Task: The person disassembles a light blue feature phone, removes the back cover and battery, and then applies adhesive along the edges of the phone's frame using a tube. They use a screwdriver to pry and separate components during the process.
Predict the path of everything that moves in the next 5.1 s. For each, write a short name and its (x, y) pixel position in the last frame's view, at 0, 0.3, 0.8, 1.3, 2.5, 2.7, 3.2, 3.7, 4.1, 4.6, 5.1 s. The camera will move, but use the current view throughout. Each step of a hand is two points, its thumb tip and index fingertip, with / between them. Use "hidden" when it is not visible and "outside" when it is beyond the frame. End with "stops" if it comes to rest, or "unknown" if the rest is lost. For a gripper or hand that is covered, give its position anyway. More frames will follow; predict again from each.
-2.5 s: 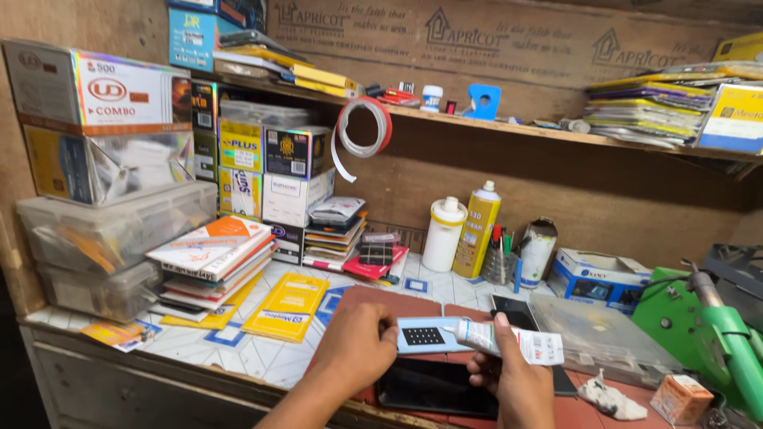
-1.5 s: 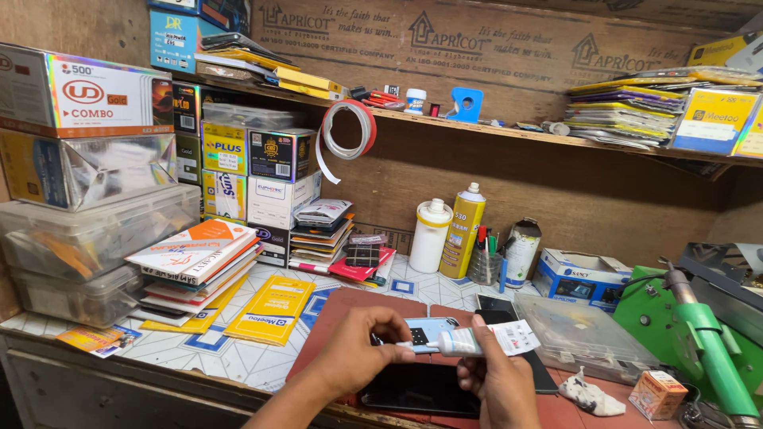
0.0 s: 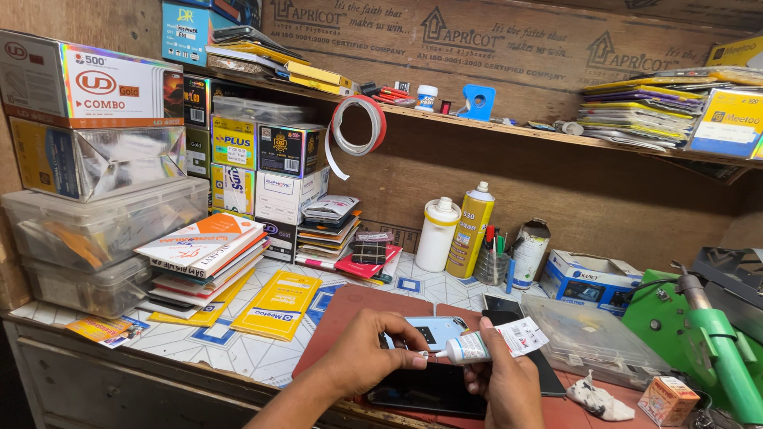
white adhesive tube: (494, 343) (493, 343) (493, 344) (493, 343) (474, 342) (464, 342) (441, 333) (457, 345) (460, 347) (463, 347) (468, 346)
left hand: (422, 366)/(426, 353) (422, 365)/(425, 351) (422, 365)/(426, 353) (422, 365)/(425, 352) (427, 363)/(424, 333) (430, 361)/(427, 336) (409, 335)/(409, 319) (422, 361)/(424, 337) (427, 368)/(426, 340) (432, 372)/(429, 345) (440, 375)/(434, 344)
right hand: (486, 322)/(467, 340) (487, 321)/(468, 340) (487, 321)/(467, 340) (487, 320)/(468, 340) (461, 328)/(460, 333) (462, 325)/(458, 330) (501, 320)/(478, 320) (489, 321)/(479, 327) (485, 323)/(476, 327) (480, 324)/(477, 324) (483, 323)/(492, 313)

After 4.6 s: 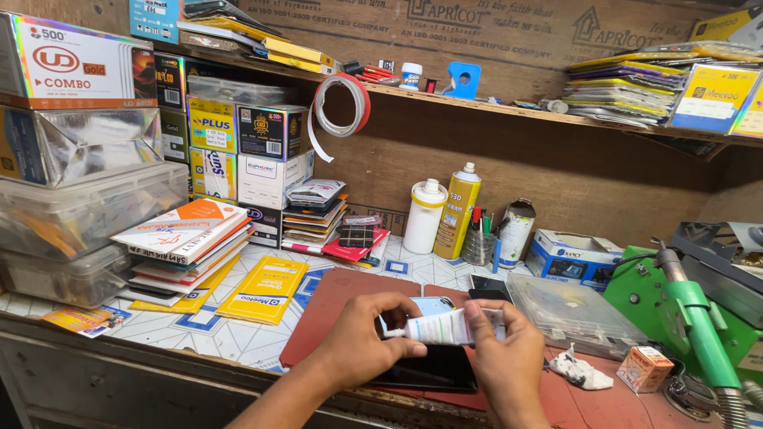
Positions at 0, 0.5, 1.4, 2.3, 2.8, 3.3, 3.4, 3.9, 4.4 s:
white adhesive tube: (451, 327) (456, 326) (444, 308) (454, 318) (430, 291) (357, 288) (356, 287) (349, 288) (349, 288)
yellow and black screwdriver: hidden hidden hidden hidden (470, 327) (473, 333) (474, 331) (484, 326) (500, 309)
light blue phone back cover: (427, 307) (427, 307) (427, 307) (427, 307) (427, 307) (427, 307) (427, 307) (427, 307) (411, 313)
left hand: (421, 353)/(418, 326) (429, 355)/(422, 325) (419, 331)/(412, 309) (419, 330)/(424, 310) (390, 305)/(395, 288) (326, 297)/(326, 293) (325, 298)/(325, 289) (410, 364)/(396, 330) (384, 333)/(371, 333)
right hand: (468, 304)/(465, 305) (471, 303)/(479, 293) (483, 304)/(459, 314) (460, 299)/(450, 324) (506, 288)/(483, 309) (486, 366)/(501, 363) (488, 361)/(501, 359) (481, 329)/(493, 325) (496, 310)/(514, 283)

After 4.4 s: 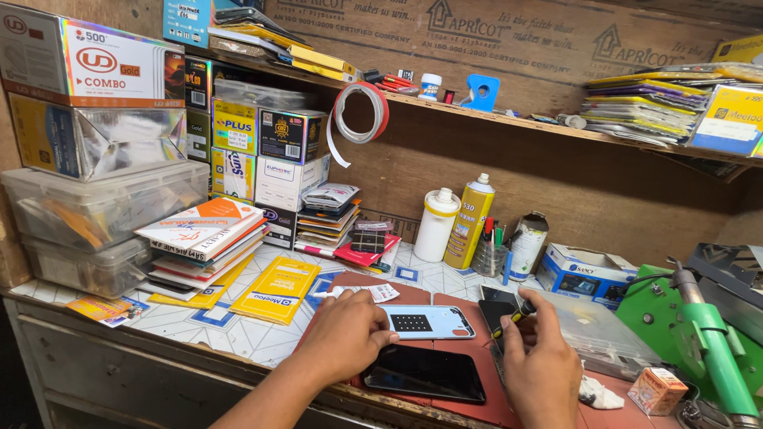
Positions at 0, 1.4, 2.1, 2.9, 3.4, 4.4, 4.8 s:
yellow and black screwdriver: (510, 321) (501, 303) (532, 302) (499, 310) (490, 326) (455, 327) (457, 329)
black smartphone body: (424, 373) (424, 373) (433, 340) (430, 355) (423, 358) (425, 371) (435, 379)
light blue phone back cover: (426, 322) (428, 330) (409, 335) stops
black motherboard cover plate: hidden hidden hidden hidden (397, 342) (400, 361) (412, 374)
left hand: (393, 339)/(380, 338) (397, 332)/(384, 314) (404, 351)/(401, 336) (414, 355)/(416, 321) (400, 387)/(407, 328) (383, 395)/(404, 362) (393, 403)/(408, 370)
right hand: (506, 322)/(525, 296) (487, 303)/(515, 262) (524, 295)/(562, 267) (484, 311)/(519, 270) (488, 323)/(482, 319) (439, 330)/(445, 320) (442, 329)/(442, 334)

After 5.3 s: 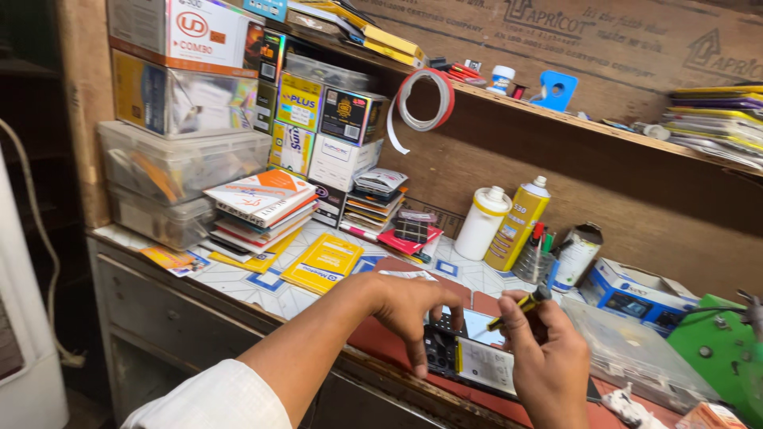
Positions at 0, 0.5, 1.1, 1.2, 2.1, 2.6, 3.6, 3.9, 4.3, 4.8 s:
yellow and black screwdriver: (515, 312) (491, 314) (484, 319) (484, 316) (487, 311) (476, 315) (486, 317) stops
left hand: (414, 376)/(450, 328) (418, 371)/(429, 326) (421, 367)/(429, 326) (421, 365)/(430, 327) (422, 316)/(431, 305) (425, 316)/(427, 314) (428, 322)/(435, 324) (440, 355)/(452, 342) stops
right hand: (507, 304)/(512, 301) (482, 316)/(510, 276) (480, 318)/(495, 272) (471, 317)/(488, 277) (469, 321)/(491, 274) (459, 326)/(475, 278) (474, 317)/(487, 276) (478, 315)/(494, 268) (471, 317)/(488, 276) (478, 320)/(492, 270)

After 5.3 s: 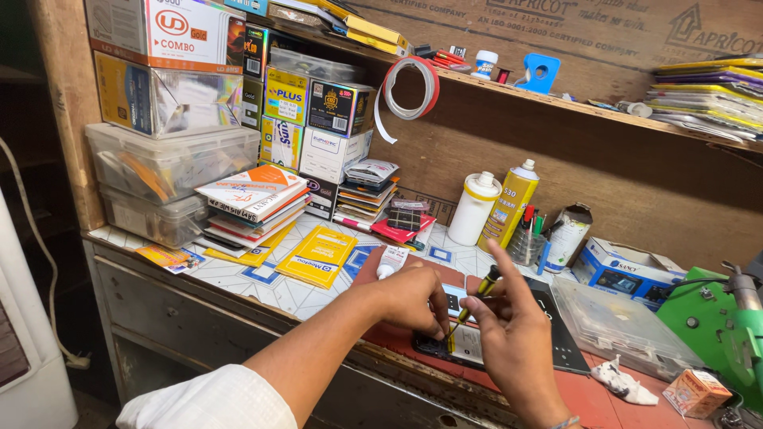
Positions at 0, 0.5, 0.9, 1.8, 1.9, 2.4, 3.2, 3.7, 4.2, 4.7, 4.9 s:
yellow and black screwdriver: (477, 297) (481, 297) (488, 291) (471, 287) (467, 287) (453, 280) (466, 283) (463, 284) (463, 287) (459, 286) (462, 280)
left hand: (433, 338)/(442, 329) (435, 338)/(445, 330) (440, 337)/(441, 326) (426, 286)/(423, 283) (419, 289)/(422, 286) (426, 292)/(420, 293) (418, 287)/(419, 285) (410, 288)/(414, 289) (414, 290)/(419, 292) (419, 319)/(426, 313) (418, 321)/(426, 315)
right hand: (469, 305)/(494, 248) (476, 301)/(501, 250) (482, 296)/(509, 250) (455, 293)/(483, 252) (455, 295)/(477, 250) (439, 288)/(452, 243) (453, 290)/(469, 247) (445, 291)/(465, 249) (444, 290)/(472, 244) (447, 292)/(464, 246) (445, 290)/(465, 247)

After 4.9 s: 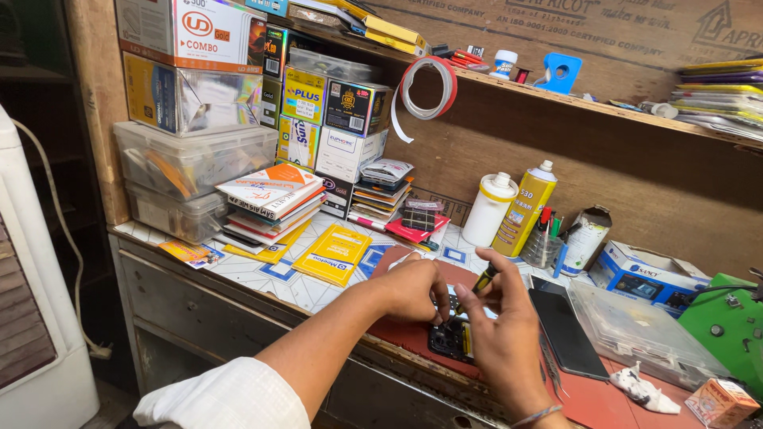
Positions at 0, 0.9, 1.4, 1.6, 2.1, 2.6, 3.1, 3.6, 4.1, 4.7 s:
yellow and black screwdriver: (480, 284) (491, 291) (490, 292) (499, 287) (521, 304) (512, 317) (510, 323) (511, 323) (502, 322) (511, 317)
black smartphone body: (466, 342) (474, 345) (473, 344) (483, 348) stops
black motherboard cover plate: (445, 337) (445, 337) (445, 337) (445, 337) (445, 337) (445, 337) (454, 333) (455, 330) (458, 320) (443, 277)
left hand: (434, 324)/(442, 317) (435, 329)/(447, 323) (437, 334)/(449, 324) (444, 330)/(447, 320) (432, 296)/(433, 294) (430, 301)/(434, 300) (456, 359)/(452, 316) (455, 365)/(452, 319) (458, 350)/(462, 317) (434, 275)/(431, 259)
right hand: (463, 293)/(483, 250) (481, 297)/(512, 247) (479, 297)/(507, 250) (487, 292)/(518, 248) (512, 297)/(548, 275) (512, 310)/(532, 297) (520, 315)/(537, 304) (521, 319)/(537, 308) (524, 320)/(538, 309) (536, 318)/(550, 311)

